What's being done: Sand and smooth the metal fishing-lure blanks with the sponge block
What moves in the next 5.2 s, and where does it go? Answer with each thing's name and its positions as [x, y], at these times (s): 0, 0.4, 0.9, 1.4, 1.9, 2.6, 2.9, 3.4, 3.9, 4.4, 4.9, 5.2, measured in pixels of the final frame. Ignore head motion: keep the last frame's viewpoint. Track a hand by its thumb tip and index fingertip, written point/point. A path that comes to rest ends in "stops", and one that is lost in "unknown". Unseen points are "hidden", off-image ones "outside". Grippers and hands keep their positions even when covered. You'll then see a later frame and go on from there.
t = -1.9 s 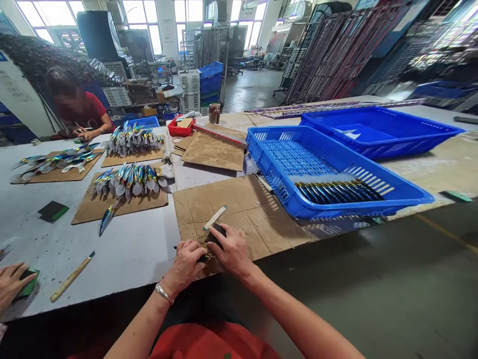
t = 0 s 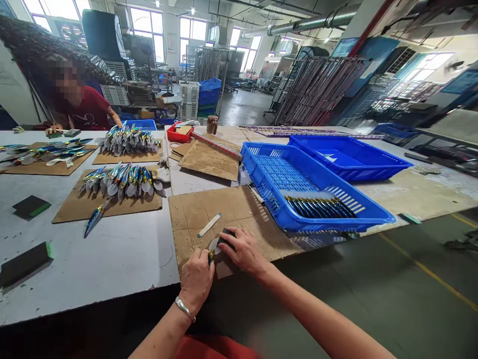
blue and gold fishing lure with a clear lip: [211, 256] [211, 256] [205, 255] [195, 252] [198, 254] [199, 253] stops
black and green sanding sponge block: [226, 238] [228, 239] [244, 220] [253, 226] stops
flat scraper knife with a pale wrapped handle: [209, 224] [209, 224] [209, 224] [201, 221] [196, 216] [223, 259] [221, 264] [222, 265] [223, 268] [223, 268] [224, 264] [224, 271]
left hand: [209, 262]/[209, 258] [209, 262]/[209, 259] [203, 261]/[203, 259] [192, 257]/[191, 257] [192, 260]/[193, 260] [194, 258]/[193, 260] stops
right hand: [221, 247]/[218, 238] [221, 247]/[219, 238] [231, 225]/[233, 215] [206, 221]/[205, 216] [203, 225]/[202, 223] [209, 258]/[206, 258] [208, 259]/[204, 258] [209, 261]/[204, 260] [210, 262]/[204, 260] [209, 260]/[204, 258] [210, 258]/[205, 257] [210, 262]/[205, 260]

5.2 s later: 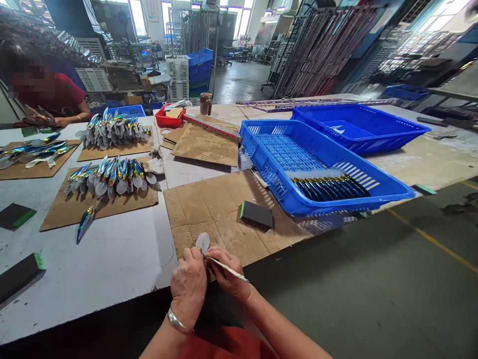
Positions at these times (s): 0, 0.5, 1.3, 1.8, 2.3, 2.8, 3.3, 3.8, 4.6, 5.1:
flat scraper knife with a pale wrapped handle: [227, 268] [227, 265] [226, 261] [227, 265] [227, 263] [228, 265] [228, 255] [225, 261] [225, 265] [222, 269]

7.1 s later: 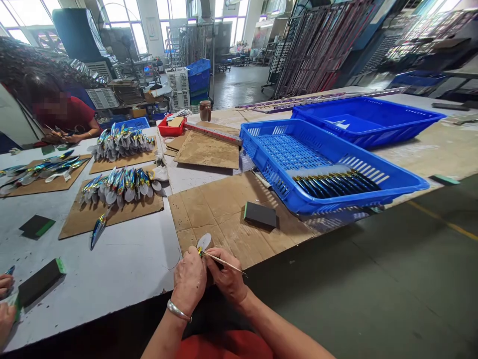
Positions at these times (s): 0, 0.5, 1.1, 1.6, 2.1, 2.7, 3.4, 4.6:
blue and gold fishing lure with a clear lip: [200, 251] [200, 251] [192, 258] [193, 257] [195, 257] [197, 258] [205, 250] [208, 251]
black and green sanding sponge block: [261, 214] [261, 214] [261, 214] [261, 214] [261, 214] [261, 214] [254, 213] [218, 251]
flat scraper knife with a pale wrapped handle: [224, 262] [236, 253] [224, 257] [235, 243] [224, 256] [245, 235] [223, 214] [223, 214]
right hand: [208, 257]/[204, 260] [217, 248]/[214, 249] [205, 253]/[203, 257] [214, 240]/[213, 243] [204, 255]/[204, 258] [222, 232]/[222, 238] [247, 218]/[250, 203] [216, 250]/[212, 235]

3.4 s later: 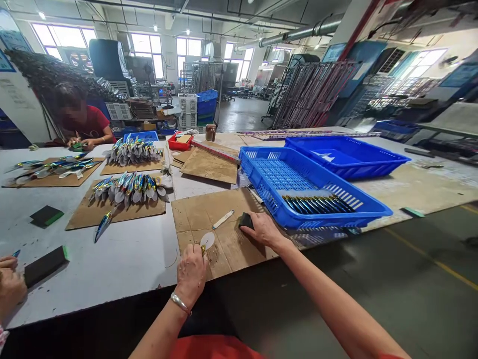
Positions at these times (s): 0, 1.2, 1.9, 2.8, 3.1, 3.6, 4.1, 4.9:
black and green sanding sponge block: [249, 222] [215, 249] [218, 239] [218, 240] [219, 238] [216, 249] [232, 233] [214, 248]
right hand: [243, 227]/[246, 215] [213, 252]/[211, 238] [215, 249]/[213, 236] [216, 249]/[213, 236] [215, 249]/[213, 235] [216, 252]/[212, 238] [229, 238]/[228, 226] [215, 248]/[212, 235]

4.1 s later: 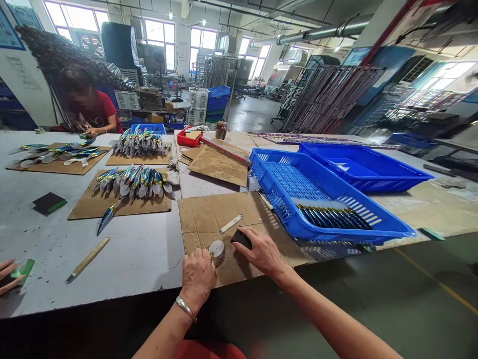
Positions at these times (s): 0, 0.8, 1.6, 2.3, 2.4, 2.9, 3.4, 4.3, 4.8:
black and green sanding sponge block: [243, 239] [223, 254] [222, 254] [220, 259] [230, 247] [254, 253] [244, 261] [226, 252] [226, 253]
right hand: [236, 243]/[236, 230] [221, 252]/[218, 238] [222, 257]/[218, 242] [225, 261]/[217, 244] [230, 256]/[223, 241] [247, 258]/[249, 240] [238, 269]/[236, 253] [227, 262]/[223, 248] [222, 260]/[219, 245]

